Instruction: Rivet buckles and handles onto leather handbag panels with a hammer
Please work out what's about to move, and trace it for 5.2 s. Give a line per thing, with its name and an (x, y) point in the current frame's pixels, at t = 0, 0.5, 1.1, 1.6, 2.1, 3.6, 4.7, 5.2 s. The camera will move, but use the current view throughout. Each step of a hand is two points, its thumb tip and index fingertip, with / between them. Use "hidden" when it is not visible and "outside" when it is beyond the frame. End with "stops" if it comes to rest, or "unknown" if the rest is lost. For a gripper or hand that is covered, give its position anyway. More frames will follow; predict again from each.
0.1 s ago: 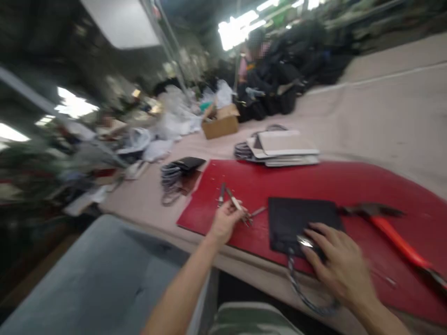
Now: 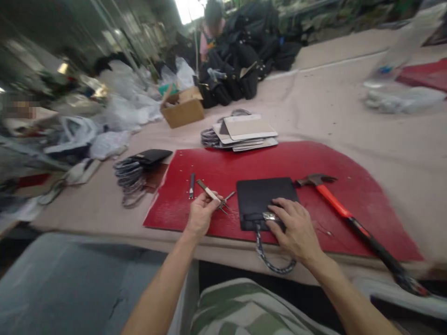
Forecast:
claw hammer with orange and black handle: (341, 210) (341, 210) (341, 210) (341, 210) (341, 210) (341, 210) (326, 234) (349, 217)
two-pronged steel punch: (211, 194) (222, 208) (229, 216) (232, 217) (234, 218) (243, 214) (252, 211) (251, 211)
left hand: (223, 197)/(217, 193) (233, 211)/(232, 209) (241, 218)/(239, 214) (244, 220)/(243, 215) (245, 220)/(245, 216) (250, 218)/(253, 216) (251, 218)/(257, 216) (251, 218)/(257, 216)
right hand: (275, 222)/(274, 212) (271, 221)/(271, 210) (271, 221)/(270, 210) (271, 221)/(270, 210) (272, 221)/(270, 210) (273, 222)/(272, 211) (338, 241)/(357, 257) (346, 230)/(363, 253)

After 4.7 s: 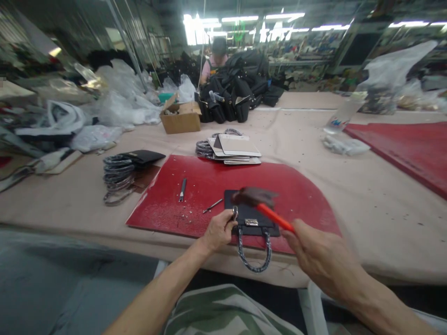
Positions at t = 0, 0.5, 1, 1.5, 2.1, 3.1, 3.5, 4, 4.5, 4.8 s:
claw hammer with orange and black handle: (286, 226) (302, 219) (311, 228) (315, 235) stops
two-pronged steel punch: (235, 213) (234, 213) (234, 221) (220, 203) (252, 207) (267, 219) (270, 222) stops
left hand: (233, 220)/(238, 218) (233, 220)/(238, 218) (232, 222)/(236, 221) (228, 210)/(229, 209) (257, 216)/(259, 215) (268, 227)/(272, 222) (271, 228)/(275, 224) stops
right hand: (292, 227)/(303, 240) (299, 225)/(308, 242) (293, 228)/(291, 226) (273, 232)/(269, 219) (268, 238)/(271, 240) (273, 244)/(278, 240) (274, 244)/(279, 241) stops

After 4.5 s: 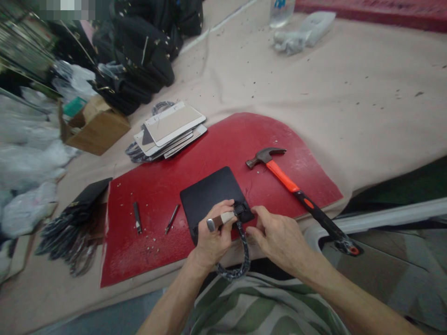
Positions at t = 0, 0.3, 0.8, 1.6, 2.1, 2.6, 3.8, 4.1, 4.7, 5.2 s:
claw hammer with orange and black handle: (292, 187) (292, 187) (291, 187) (297, 250) (300, 192) (273, 191) stops
two-pronged steel punch: (222, 220) (223, 218) (227, 207) (234, 202) (237, 195) (234, 198) (150, 214) stops
left hand: (232, 216)/(235, 213) (232, 216)/(235, 212) (232, 213)/(237, 213) (234, 212)/(239, 210) (236, 211)/(239, 210) (234, 212)/(239, 208) (206, 227)/(208, 228) (199, 233)/(206, 233) (195, 245)/(206, 237) (144, 226)/(148, 222)
right hand: (252, 226)/(253, 217) (252, 227)/(253, 216) (287, 197)/(292, 189) (304, 264)/(334, 273) (301, 203)/(324, 219) (248, 219)/(239, 203) (238, 214)/(232, 216) (237, 212)/(234, 216) (242, 221)/(232, 225) (228, 223)/(224, 219)

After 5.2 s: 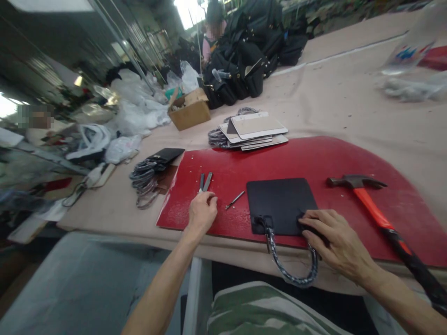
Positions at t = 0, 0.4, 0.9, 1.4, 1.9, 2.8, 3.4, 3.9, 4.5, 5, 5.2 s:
claw hammer with orange and black handle: (381, 221) (381, 221) (381, 221) (381, 221) (381, 221) (381, 221) (381, 221) (381, 221) (432, 208) (373, 252) (367, 216)
flat dark steel chisel punch: (202, 182) (202, 182) (206, 186) (243, 194) (276, 211) (280, 213) (283, 216) (287, 213) (284, 213) stops
left hand: (212, 197)/(214, 195) (203, 188)/(200, 190) (207, 192)/(202, 193) (244, 199)/(239, 192) (277, 220)/(275, 215) (278, 220)/(279, 216) (279, 222)/(284, 219) stops
right hand: (305, 230)/(299, 224) (306, 229)/(299, 222) (305, 229)/(300, 224) (305, 230)/(300, 225) (306, 231)/(300, 226) (306, 231)/(301, 226) (307, 232)/(302, 227) (364, 225)/(362, 217) (411, 217)/(411, 240) (389, 251)/(406, 273) (358, 222)/(373, 240)

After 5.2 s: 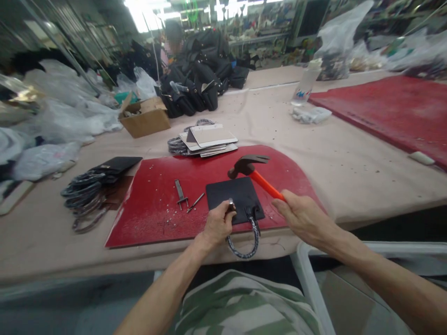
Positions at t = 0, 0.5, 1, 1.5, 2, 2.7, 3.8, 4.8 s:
claw hammer with orange and black handle: (278, 195) (259, 198) (259, 199) (259, 199) (296, 196) (286, 213) (258, 195) (257, 197)
flat dark steel chisel punch: (231, 206) (229, 215) (230, 206) (233, 206) (238, 205) (236, 206) (169, 196) (167, 204)
thin round hole punch: (195, 203) (195, 203) (195, 203) (195, 203) (195, 203) (195, 203) (195, 203) (227, 201)
left hand: (232, 212)/(235, 209) (231, 214)/(233, 211) (234, 210)/(236, 208) (235, 210)/(238, 208) (237, 210)/(240, 209) (237, 211)/(240, 209) (168, 200)/(163, 202) (231, 199)/(228, 200)
right hand: (273, 200)/(281, 210) (251, 204)/(258, 204) (252, 204)/(259, 205) (251, 204)/(259, 206) (286, 199)/(296, 212) (292, 213)/(303, 224) (250, 200)/(259, 203) (252, 200)/(259, 202)

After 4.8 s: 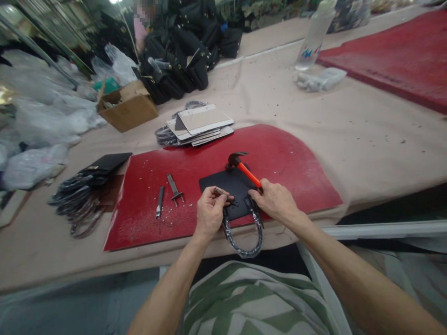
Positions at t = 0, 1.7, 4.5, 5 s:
claw hammer with orange and black handle: (258, 185) (302, 211) (270, 179) (270, 179)
thin round hole punch: (223, 195) (234, 198) (211, 182) (211, 182)
left hand: (228, 192)/(225, 193) (234, 202)/(239, 203) (37, 251)/(35, 252) (76, 179)/(72, 174)
right hand: (253, 190)/(261, 190) (295, 216)/(310, 225) (226, 203)/(230, 192) unknown

